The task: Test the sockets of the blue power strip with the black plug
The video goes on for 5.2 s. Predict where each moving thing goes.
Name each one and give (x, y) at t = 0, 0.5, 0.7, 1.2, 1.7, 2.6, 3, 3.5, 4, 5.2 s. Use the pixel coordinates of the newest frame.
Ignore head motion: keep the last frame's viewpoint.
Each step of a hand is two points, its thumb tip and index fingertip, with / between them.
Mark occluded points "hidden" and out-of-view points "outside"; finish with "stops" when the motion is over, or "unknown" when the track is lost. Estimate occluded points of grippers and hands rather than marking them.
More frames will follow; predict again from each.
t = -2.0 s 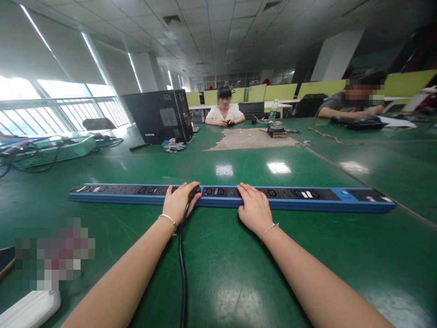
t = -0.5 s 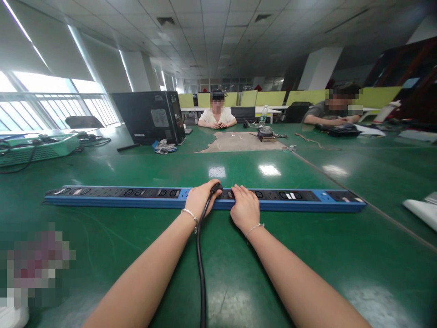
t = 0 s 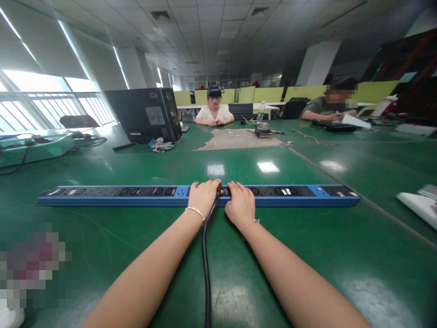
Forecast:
black plug with cable: (219, 191) (217, 193) (217, 195) (215, 189) (219, 190) (219, 190) (234, 181) (280, 187) (274, 190) (323, 186)
left hand: (223, 191)/(220, 183) (217, 198)/(219, 185) (211, 197)/(219, 183) (213, 192)/(214, 184) (213, 192)/(213, 184) (213, 198)/(212, 186) (219, 202)/(214, 185) stops
right hand: (232, 199)/(228, 184) (224, 203)/(216, 182) (217, 202)/(212, 183) (214, 188)/(213, 183) (214, 188)/(218, 181) (215, 188)/(217, 183) (228, 175)/(226, 170) (271, 183)/(268, 180) (266, 188)/(266, 179) (314, 180)/(310, 182)

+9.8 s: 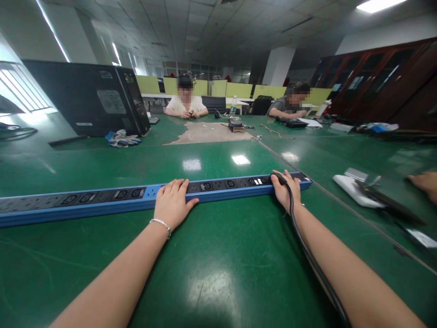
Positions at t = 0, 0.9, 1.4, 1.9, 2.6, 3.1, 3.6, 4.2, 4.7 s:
black plug with cable: (281, 179) (249, 179) (247, 181) (248, 183) (248, 182) (248, 183) (228, 183) (202, 183) (195, 184)
right hand: (273, 177)/(271, 173) (243, 176)/(241, 174) (240, 180)/(240, 174) stops

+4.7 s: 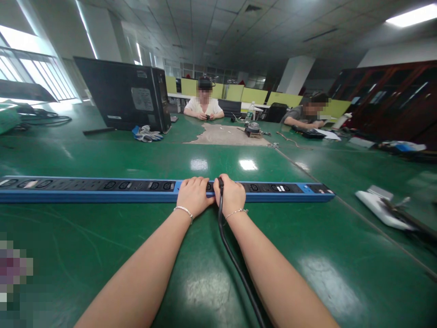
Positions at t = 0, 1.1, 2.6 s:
black plug with cable: (221, 183) (220, 189) (183, 166)
left hand: (213, 193)/(209, 181) (216, 189)/(223, 182) (190, 170)/(186, 161)
right hand: (216, 180)/(218, 181) (230, 202)/(223, 183) (229, 199)/(222, 186)

